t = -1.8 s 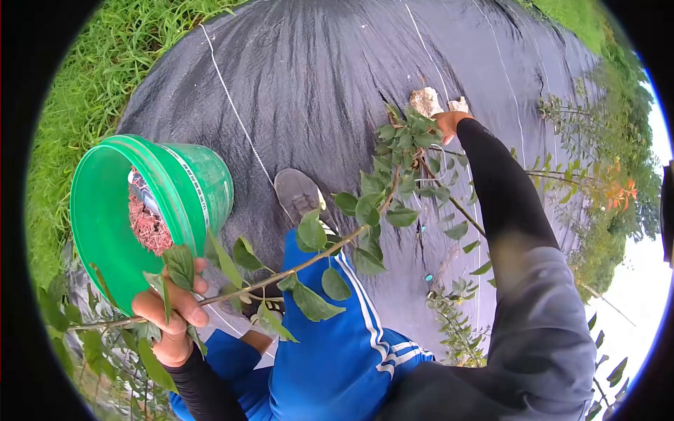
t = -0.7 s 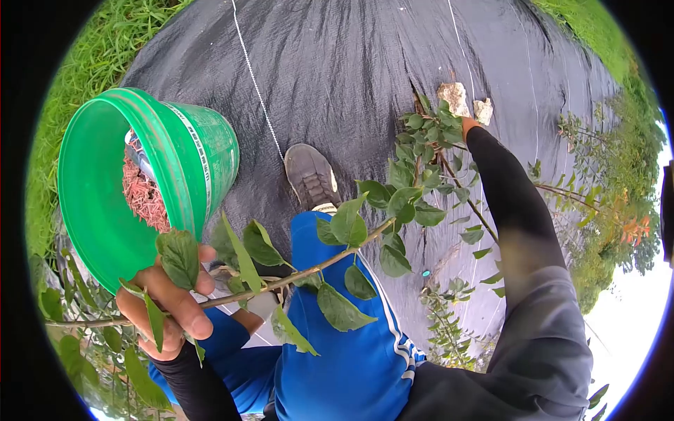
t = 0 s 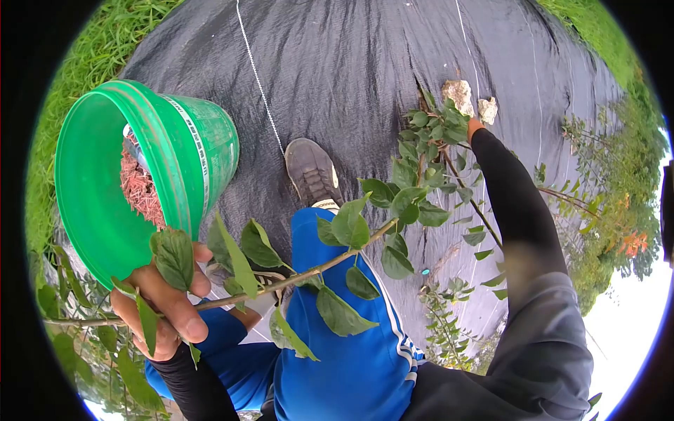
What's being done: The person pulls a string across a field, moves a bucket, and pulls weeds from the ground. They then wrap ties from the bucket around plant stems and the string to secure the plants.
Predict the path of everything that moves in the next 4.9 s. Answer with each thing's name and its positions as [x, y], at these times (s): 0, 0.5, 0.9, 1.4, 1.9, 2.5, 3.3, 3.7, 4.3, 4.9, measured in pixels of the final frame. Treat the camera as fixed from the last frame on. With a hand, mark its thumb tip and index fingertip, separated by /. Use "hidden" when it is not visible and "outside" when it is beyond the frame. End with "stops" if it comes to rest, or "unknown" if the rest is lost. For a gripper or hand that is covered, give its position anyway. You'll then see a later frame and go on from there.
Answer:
long leafy sapling branch: [295, 279] [299, 284] [292, 290] [292, 303] [288, 302] [290, 306] [293, 310] [283, 313] [282, 321] [286, 271]
left hand: [157, 332]/[167, 334] [167, 322]/[163, 322] [179, 355]/[166, 351] [172, 363]/[168, 362] [171, 356]/[171, 356] [192, 363]/[168, 348] [200, 364]/[169, 354] [173, 374]/[178, 363] [189, 409]/[219, 407] [137, 341]/[161, 330]
right hand: [457, 125]/[457, 122] [453, 97]/[452, 100] [426, 67]/[420, 64] [432, 110]/[436, 100] [438, 99]/[446, 94] [408, 76]/[412, 85] [421, 111]/[420, 110] [405, 109]/[409, 108] [83, 182]/[96, 156] [473, 149]/[475, 143]

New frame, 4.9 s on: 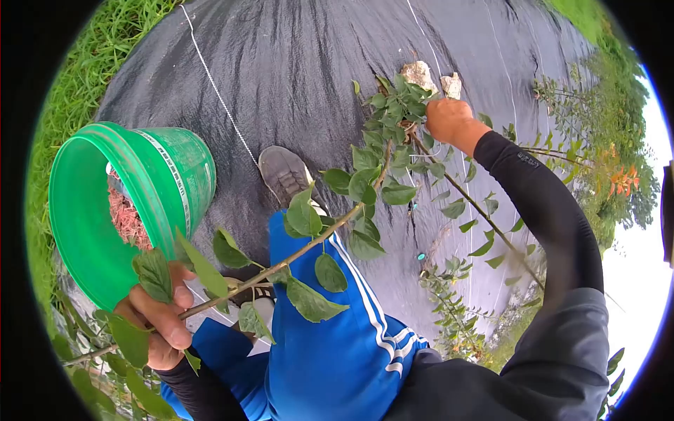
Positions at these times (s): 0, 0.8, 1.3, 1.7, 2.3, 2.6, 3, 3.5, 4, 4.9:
white string: hidden [472, 102] [487, 107] [482, 167] [421, 220] [400, 248] [282, 298] [187, 366] [245, 395] [213, 347]
long leafy sapling branch: [269, 272] [265, 278] [252, 278] [318, 354] [497, 399] outside stops
left hand: [127, 335]/[149, 327] [145, 347]/[155, 335] [136, 350]/[156, 332] outside/[180, 387] [514, 408]/[546, 366] outside unknown
right hand: [438, 124]/[440, 119] [466, 77]/[466, 82] [533, 108]/[536, 109] [510, 207]/[507, 211] [450, 303]/[446, 300] [448, 361]/[445, 358] outside outside outside outside

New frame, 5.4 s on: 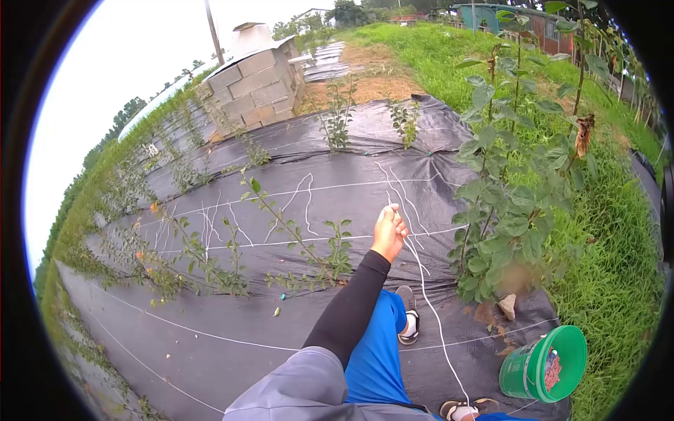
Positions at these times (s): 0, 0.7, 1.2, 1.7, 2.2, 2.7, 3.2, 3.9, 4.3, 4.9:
white string: [424, 313] [424, 305] [414, 241] [414, 241] hidden hidden hidden hidden hidden hidden
leafy green sapling branch: hidden hidden hidden hidden hidden [538, 278] [513, 323] [491, 336] [536, 299] [483, 248]

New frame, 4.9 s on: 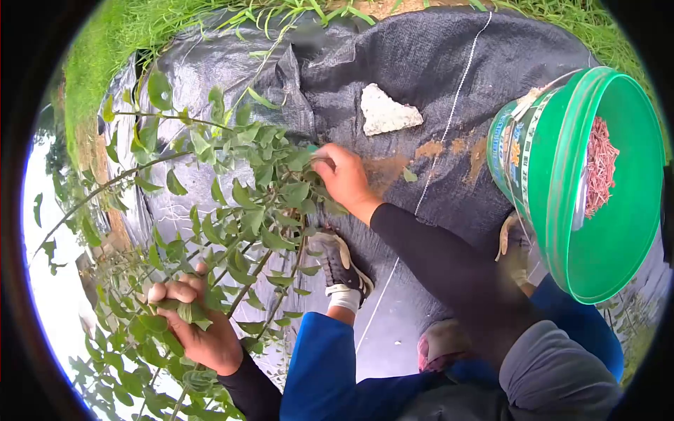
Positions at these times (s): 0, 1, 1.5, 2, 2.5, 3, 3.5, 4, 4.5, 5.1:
leafy green sapling branch: [211, 272] [231, 268] [232, 273] [235, 265] [234, 259] [253, 282] [238, 272] [224, 260] [244, 158] hidden
small plant tie: hidden hidden hidden hidden hidden hidden hidden [324, 220] [412, 299] [622, 355]
left hand: [159, 310]/[162, 284] [169, 316]/[167, 304] [171, 319]/[173, 309] [172, 317]/[174, 311] [174, 316]/[174, 309] [176, 317]/[169, 306] [171, 316]/[168, 311] [169, 316]/[166, 307] [287, 339]/[257, 287] [394, 408]/[391, 397]
right hand: [320, 166]/[320, 154] [301, 159]/[312, 163] [302, 154]/[307, 164] [311, 141]/[307, 155] [290, 146]/[299, 154] [301, 177]/[295, 172] [297, 182]/[295, 175] [320, 206]/[320, 205] [413, 299]/[407, 306] [620, 370]/[616, 341]

